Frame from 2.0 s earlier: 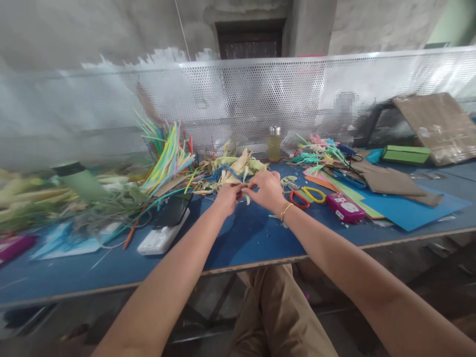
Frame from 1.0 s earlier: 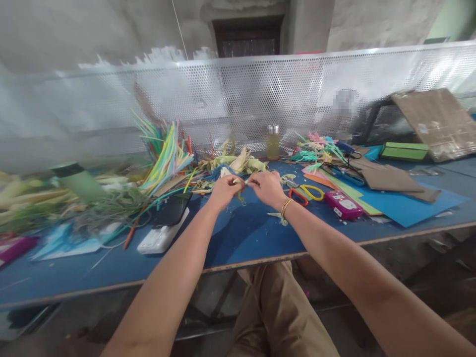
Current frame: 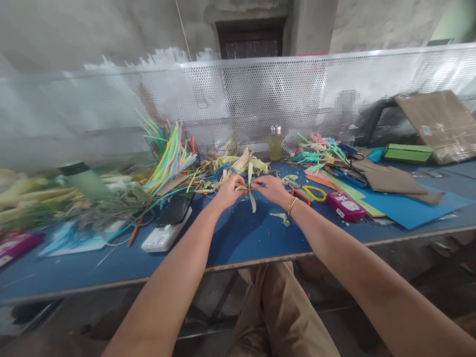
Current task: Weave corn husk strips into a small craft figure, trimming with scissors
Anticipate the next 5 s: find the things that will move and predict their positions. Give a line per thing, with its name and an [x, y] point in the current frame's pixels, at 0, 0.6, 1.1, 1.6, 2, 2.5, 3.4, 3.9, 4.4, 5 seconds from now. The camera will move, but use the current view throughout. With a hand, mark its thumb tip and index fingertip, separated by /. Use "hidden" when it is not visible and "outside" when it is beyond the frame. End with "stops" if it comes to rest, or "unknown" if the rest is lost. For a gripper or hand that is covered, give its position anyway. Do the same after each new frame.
knotted pale green corn husk strips: [249, 188] [252, 185] [261, 178] [260, 176] [251, 183] [247, 184] [250, 189] [248, 188] [250, 190] [247, 187]
left hand: [248, 192]/[244, 185] [254, 194]/[251, 194] [243, 185]/[241, 191] [236, 177]/[236, 177] [250, 185]/[249, 185] [249, 187]/[247, 182] [255, 188]/[252, 190] [252, 185]/[246, 189] [256, 192]/[249, 193] [250, 188]/[244, 191]
right hand: [253, 185]/[251, 187] [250, 185]/[255, 189] [259, 174]/[267, 179] [258, 173]/[265, 178] [252, 179]/[255, 180] [249, 182]/[248, 175] [253, 179]/[252, 183] [251, 181]/[250, 176] [249, 182]/[250, 187] [252, 184]/[250, 179]

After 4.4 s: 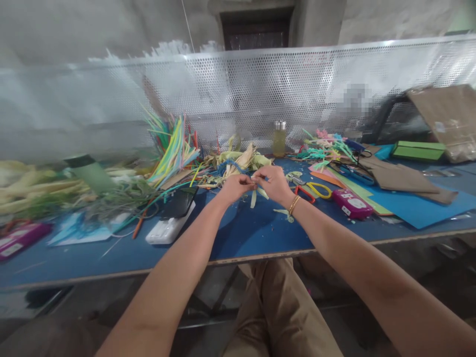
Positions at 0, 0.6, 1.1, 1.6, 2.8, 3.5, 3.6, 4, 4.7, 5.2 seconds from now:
left hand: [259, 188]/[253, 189] [253, 184]/[247, 186] [254, 182]/[249, 185] [253, 183]/[247, 186] [257, 187]/[251, 191] [252, 179]/[246, 186] [251, 180]/[244, 187] [251, 184]/[245, 190] stops
right hand: [253, 178]/[253, 182] [255, 180]/[253, 174] [258, 176]/[258, 178] [259, 173]/[261, 178] [254, 173]/[253, 173] [253, 179]/[253, 183] [254, 179]/[254, 183] [253, 178]/[254, 180] [258, 168]/[262, 178] [249, 177]/[249, 177]

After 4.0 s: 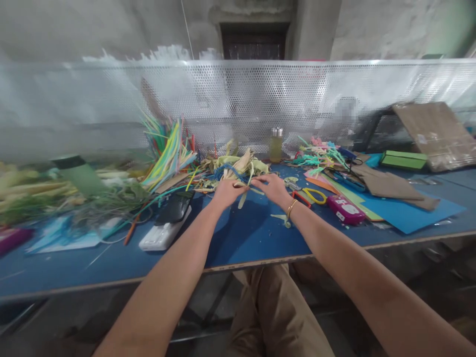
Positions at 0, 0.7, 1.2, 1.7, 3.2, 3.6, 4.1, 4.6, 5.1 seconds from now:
knotted pale green corn husk strips: [248, 186] [253, 186] [249, 192] [247, 184] [255, 185] [251, 180] [248, 178] [251, 175] [252, 176]
right hand: [251, 183]/[252, 185] [256, 173]/[259, 183] [247, 182]/[247, 182] [255, 175]/[258, 172] [251, 175]/[256, 184] [254, 178]/[252, 180] [251, 187]/[254, 179] [262, 169]/[257, 176] [258, 179]/[262, 185]

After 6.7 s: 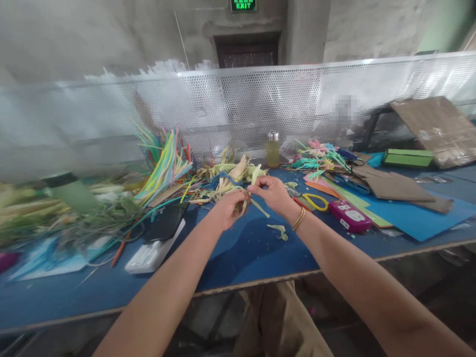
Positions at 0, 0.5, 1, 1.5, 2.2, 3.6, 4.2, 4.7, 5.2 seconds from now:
knotted pale green corn husk strips: [249, 195] [251, 196] [252, 202] [252, 197] [250, 203] [248, 191] [243, 196] [245, 190] [237, 187]
left hand: [250, 198]/[246, 199] [252, 197]/[249, 198] [255, 201]/[251, 200] [255, 197]/[249, 198] [248, 204]/[242, 202] [252, 195]/[248, 196] [249, 196]/[247, 195] [250, 192]/[246, 194] [242, 186]/[239, 188]
right hand: [248, 187]/[256, 194] [252, 182]/[260, 189] [248, 192]/[251, 193] [250, 188]/[256, 191] [249, 188]/[258, 193] [252, 187]/[249, 184] [249, 192]/[247, 193] [252, 190]/[248, 186] [244, 193]/[242, 193]

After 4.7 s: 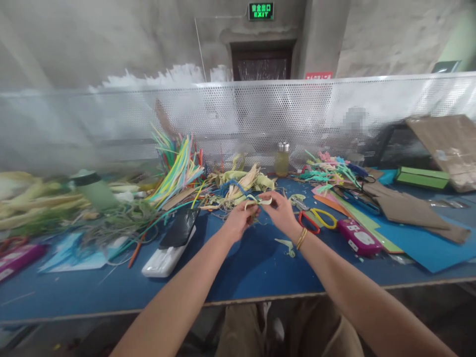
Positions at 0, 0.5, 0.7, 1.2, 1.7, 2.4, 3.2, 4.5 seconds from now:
left hand: [262, 207]/[257, 208] [255, 200]/[251, 201] [254, 199]/[252, 200] [256, 200]/[252, 200] [256, 199]/[254, 204] [261, 206]/[258, 205] stops

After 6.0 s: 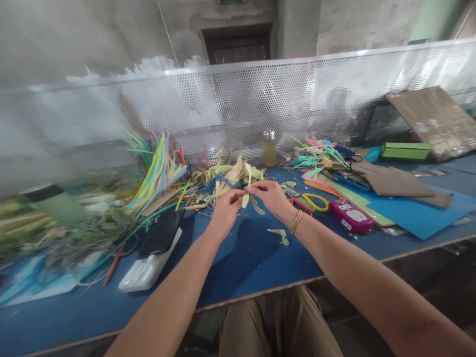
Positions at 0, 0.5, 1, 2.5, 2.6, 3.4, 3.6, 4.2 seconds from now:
knotted pale green corn husk strips: [248, 195] [247, 195] [240, 191] [238, 186] [240, 185] [240, 190] stops
left hand: [250, 196]/[250, 195] [250, 195]/[250, 199] [243, 195]/[237, 188] [238, 189]/[231, 188] [238, 190]/[233, 187] [241, 190]/[238, 189] [242, 190]/[239, 190] [244, 192]/[240, 190]
right hand: [247, 189]/[248, 191] [251, 183]/[250, 188] [251, 183]/[257, 183] [251, 183]/[245, 196] [263, 172]/[248, 193] [245, 193]/[242, 197] [246, 191]/[245, 195] [248, 191]/[249, 194]

